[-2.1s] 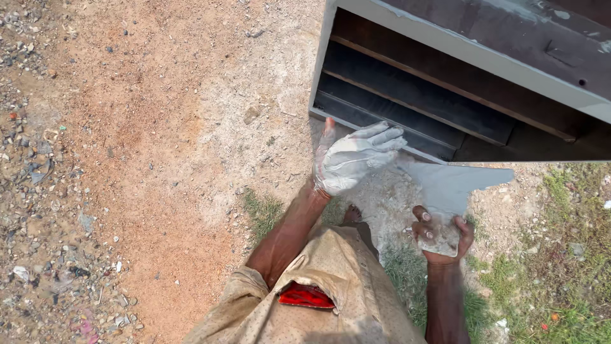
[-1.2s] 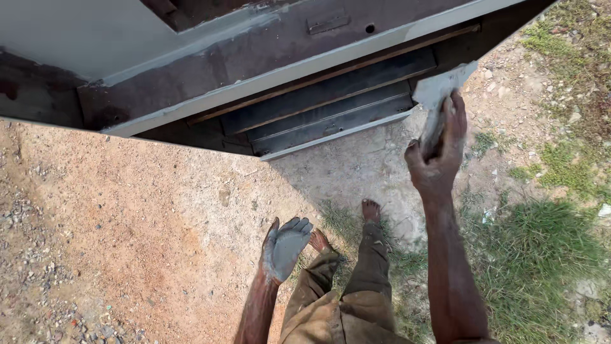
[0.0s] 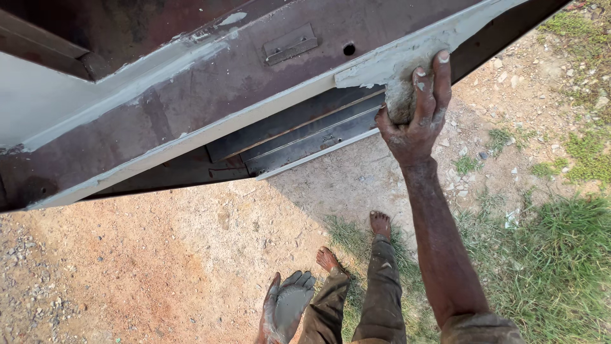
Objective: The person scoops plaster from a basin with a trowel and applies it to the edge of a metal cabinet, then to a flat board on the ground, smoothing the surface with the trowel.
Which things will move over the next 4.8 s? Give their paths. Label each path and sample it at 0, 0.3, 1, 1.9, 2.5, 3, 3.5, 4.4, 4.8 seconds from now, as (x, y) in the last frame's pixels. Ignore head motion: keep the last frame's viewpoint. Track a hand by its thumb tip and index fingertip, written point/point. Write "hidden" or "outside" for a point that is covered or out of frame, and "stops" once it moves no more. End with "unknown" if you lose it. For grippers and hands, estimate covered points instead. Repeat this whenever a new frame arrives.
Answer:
wide T-shaped putty scraper: (406, 67) (417, 77) (469, 69) (462, 57) (465, 54) (474, 37) (571, 27) outside outside
left hand: (273, 275)/(298, 273) (280, 271)/(305, 271) (288, 263)/(313, 263) (306, 251)/(332, 252) (315, 249)/(347, 255) (319, 246)/(346, 248) (326, 241)/(349, 245) (330, 234)/(353, 239) (336, 234)/(358, 239)
right hand: (388, 101)/(418, 76) (399, 116)/(432, 91) (434, 96)/(487, 82) (444, 94)/(483, 51) (445, 89)/(486, 48) (449, 76)/(499, 40) (524, 70)/(601, 29) (526, 53)/(593, 3) (551, 48)/outside

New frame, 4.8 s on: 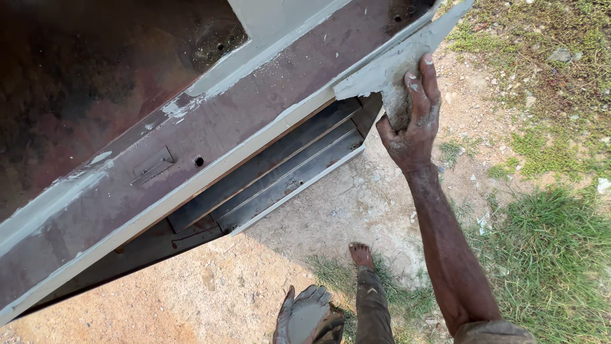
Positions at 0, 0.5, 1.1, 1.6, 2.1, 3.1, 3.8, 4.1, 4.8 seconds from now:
wide T-shaped putty scraper: (398, 73) (391, 95) (369, 104) (357, 122) (328, 270) (388, 104) (397, 292) outside (314, 304)
left hand: (290, 289)/(314, 288) (294, 282)/(317, 281) (291, 285)/(315, 284) (284, 270)/(309, 256) (260, 238)/(308, 219) (262, 268)/(295, 248) (265, 263)/(335, 236) (213, 306)/(286, 279) (172, 332)/(218, 290)
right hand: (390, 112)/(410, 78) (381, 122)/(400, 92) (365, 133)/(380, 101) (356, 158)/(368, 125) (338, 327)/(334, 264) (384, 136)/(401, 101) (433, 334)/(399, 300) outside outside/(317, 296)

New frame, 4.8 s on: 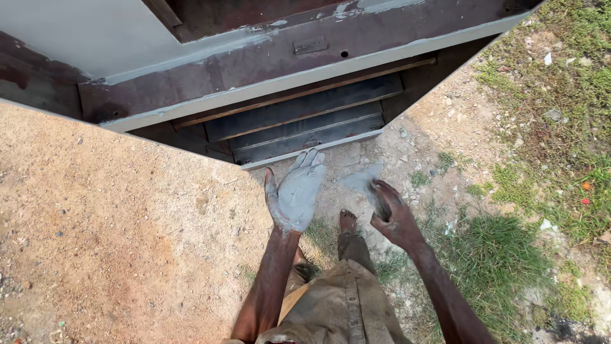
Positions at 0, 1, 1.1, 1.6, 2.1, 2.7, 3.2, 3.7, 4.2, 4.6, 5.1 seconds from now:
wide T-shaped putty scraper: (368, 185) (493, 68) (501, 82) (454, 178) (509, 51) (476, 57) (416, 169) (399, 172) (515, 41) (459, 56) (375, 130)
left hand: (264, 171)/(304, 154) (316, 169)/(346, 158) (328, 160)/(359, 150) (313, 150)/(357, 147) (279, 187)/(313, 180) (271, 182)/(303, 177) (311, 145)/(355, 147) (293, 138)/(336, 125) (275, 175)/(305, 166) (245, 186)/(275, 176) (252, 154)/(288, 147)
right hand: (372, 216)/(372, 180) (490, 102)/(506, 64) (486, 121)/(507, 86) (466, 191)/(448, 182) (510, 61)/(518, 44) (470, 63)/(485, 43) (424, 197)/(407, 167) (403, 195)/(408, 168) (517, 53)/(532, 32) (455, 64)/(466, 51) (382, 155)/(369, 134)

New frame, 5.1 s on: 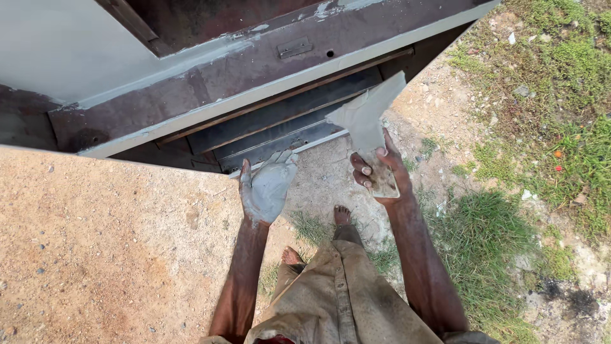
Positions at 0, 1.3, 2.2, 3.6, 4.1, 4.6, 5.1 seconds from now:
wide T-shaped putty scraper: (368, 129) (456, 45) (271, 166) (107, 166) (133, 145) (293, 87) (303, 214)
left hand: (245, 165)/(281, 154) (250, 199)/(277, 184) (170, 224)/(206, 200) (184, 318)/(199, 292) (184, 287)/(200, 264) (202, 251)/(217, 230) (219, 236)/(248, 214)
right hand: (378, 154)/(362, 134) (461, 45)/(466, 38) (289, 185)/(270, 174) (142, 175)/(113, 174) (170, 154)/(140, 155) (308, 118)/(293, 100) (319, 234)/(296, 211)

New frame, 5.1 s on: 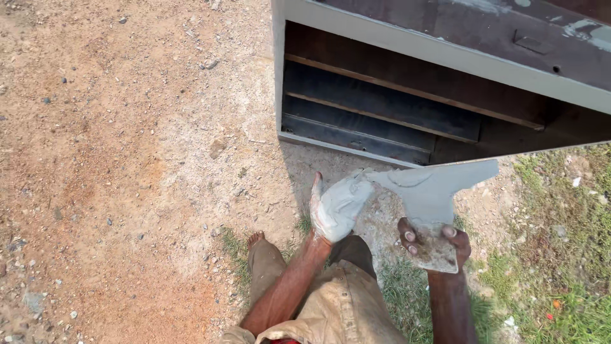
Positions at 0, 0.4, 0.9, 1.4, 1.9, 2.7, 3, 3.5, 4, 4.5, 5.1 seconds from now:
wide T-shaped putty scraper: (430, 203) (320, 216) (345, 157) (307, 89) (413, 99) outside (502, 157) (292, 58) (459, 103) outside (563, 230)
left hand: (314, 172)/(359, 170) (240, 172)/(280, 154) (183, 201)/(220, 190) (117, 209)/(164, 200) (146, 190)/(195, 187) (319, 185)/(346, 185) (305, 189)/(336, 182) (200, 210)/(240, 197) (240, 170)/(282, 162) (379, 170)/(408, 164) (444, 178)/(493, 173)
right hand: (444, 230)/(415, 197) (330, 249)/(326, 210) (338, 176)/(349, 154) (287, 107)/(301, 86) (393, 107)/(417, 93) outside (491, 190)/(523, 154) (313, 108)/(313, 53) (456, 143)/(474, 103) outside (576, 249)/(554, 225)

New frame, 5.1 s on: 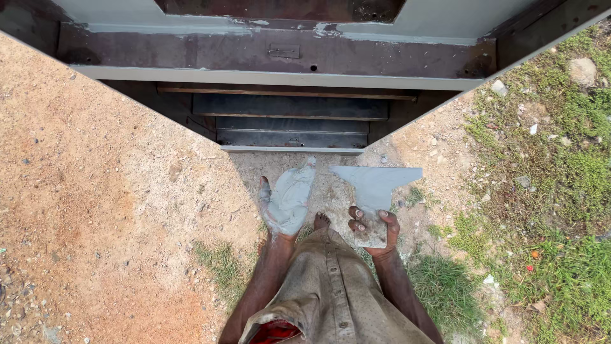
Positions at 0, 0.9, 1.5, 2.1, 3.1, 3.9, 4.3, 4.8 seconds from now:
wide T-shaped putty scraper: (373, 196) (427, 141) (550, 73) (382, 202) (126, 207) outside outside outside
left hand: (259, 174)/(300, 161) (183, 235)/(224, 220) (256, 212)/(291, 202) (215, 248)/(243, 223) outside outside outside outside
right hand: (382, 210)/(369, 192) (417, 160)/(434, 139) (531, 107)/(575, 70) (393, 209)/(378, 202) (118, 199)/(125, 201) outside outside outside

